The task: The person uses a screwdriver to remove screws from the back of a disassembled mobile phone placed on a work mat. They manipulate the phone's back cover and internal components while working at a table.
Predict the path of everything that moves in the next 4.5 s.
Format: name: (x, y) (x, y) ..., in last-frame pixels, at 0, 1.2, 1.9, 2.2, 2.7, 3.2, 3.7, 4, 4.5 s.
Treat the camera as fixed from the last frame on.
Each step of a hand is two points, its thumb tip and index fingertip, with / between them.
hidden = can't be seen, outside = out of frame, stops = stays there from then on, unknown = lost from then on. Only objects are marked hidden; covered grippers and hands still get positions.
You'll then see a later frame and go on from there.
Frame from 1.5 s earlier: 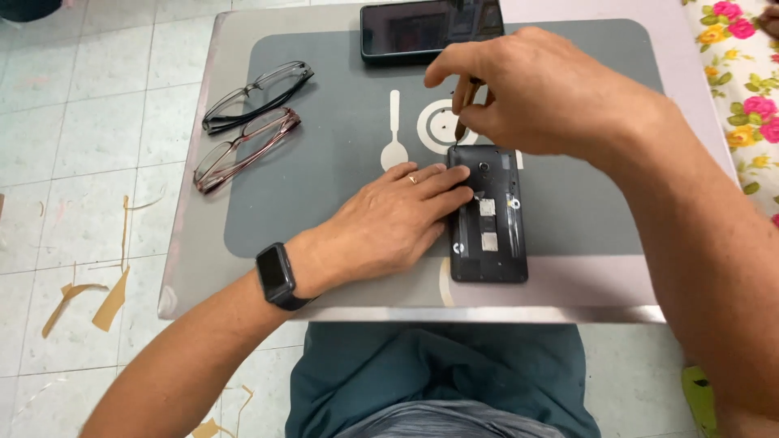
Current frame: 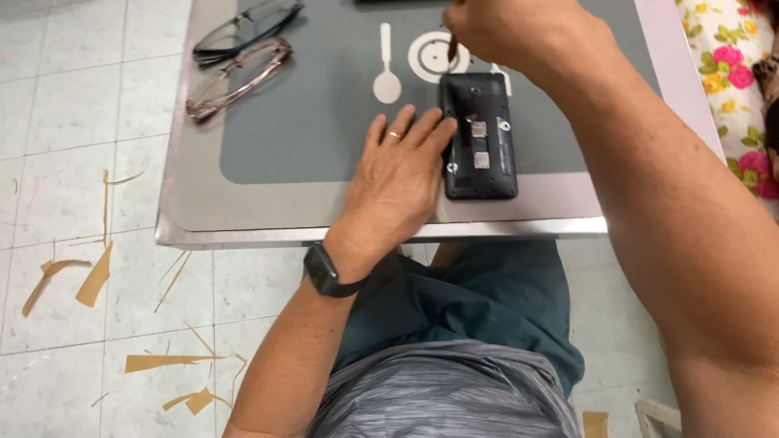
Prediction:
small brass precision screwdriver: (454, 36) (456, 28) (454, 28) outside (566, 45) (561, 46) (556, 47) (575, 64) (589, 176)
left hand: (434, 157)/(451, 122) (513, 151)/(482, 119) (508, 199)/(484, 146) (488, 214)/(475, 162) (473, 217)/(462, 164) (475, 216)/(463, 162) (474, 214)/(465, 162) (471, 210)/(462, 159) (470, 209)/(459, 162)
right hand: (471, 24)/(487, 34) (455, 14)/outside (462, 30)/outside outside (558, 36)/outside (550, 38)/(566, 3) (546, 36)/(562, 4) (575, 48)/(591, 16) (582, 161)/(596, 125)

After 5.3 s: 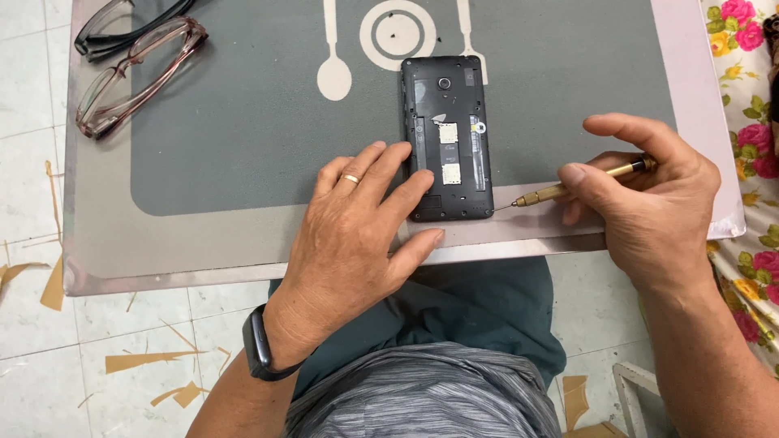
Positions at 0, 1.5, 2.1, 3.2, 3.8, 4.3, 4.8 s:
left hand: (437, 229)/(424, 179) (448, 246)/(453, 192) (432, 244)/(428, 179) (418, 245)/(402, 185) (421, 243)/(400, 194) (421, 244)/(402, 195) (421, 237)/(407, 184)
right hand: (562, 167)/(584, 125) (563, 184)/(594, 133) (567, 192)/(606, 126) (576, 183)/(621, 112) (564, 188)/(605, 121) (564, 193)/(606, 129) (528, 186)/(548, 130)

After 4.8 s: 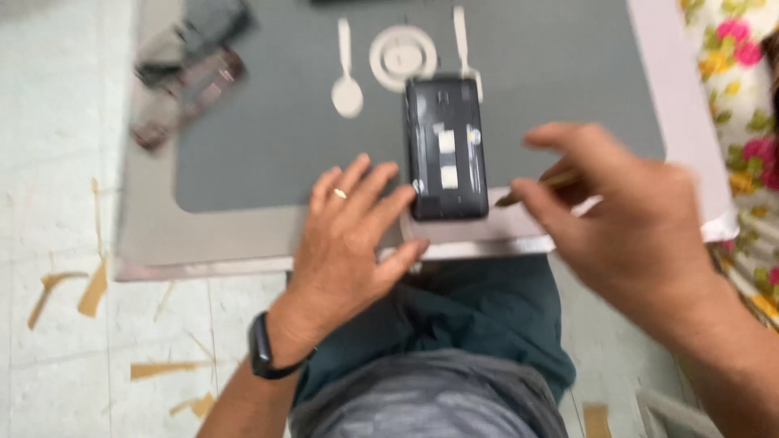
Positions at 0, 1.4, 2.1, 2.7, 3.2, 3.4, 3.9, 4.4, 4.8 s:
small brass precision screwdriver: (548, 186) (496, 186) (496, 177) (503, 171) (504, 177) (503, 181) (498, 184) (498, 189) (488, 193)
left hand: (424, 242)/(410, 193) (455, 250)/(451, 185) (451, 236)/(451, 177) (448, 232)/(450, 176) (452, 243)/(450, 184) (453, 246)/(452, 186) (458, 262)/(448, 189) (466, 282)/(449, 191) (464, 285)/(452, 185)
right hand: (518, 193)/(533, 143) (479, 191)/(454, 149) (476, 175)/(456, 123) (485, 154)/(484, 121) (500, 186)/(456, 119) (494, 186)/(461, 134) (483, 178)/(471, 145) (491, 180)/(466, 152) (483, 193)/(450, 159)

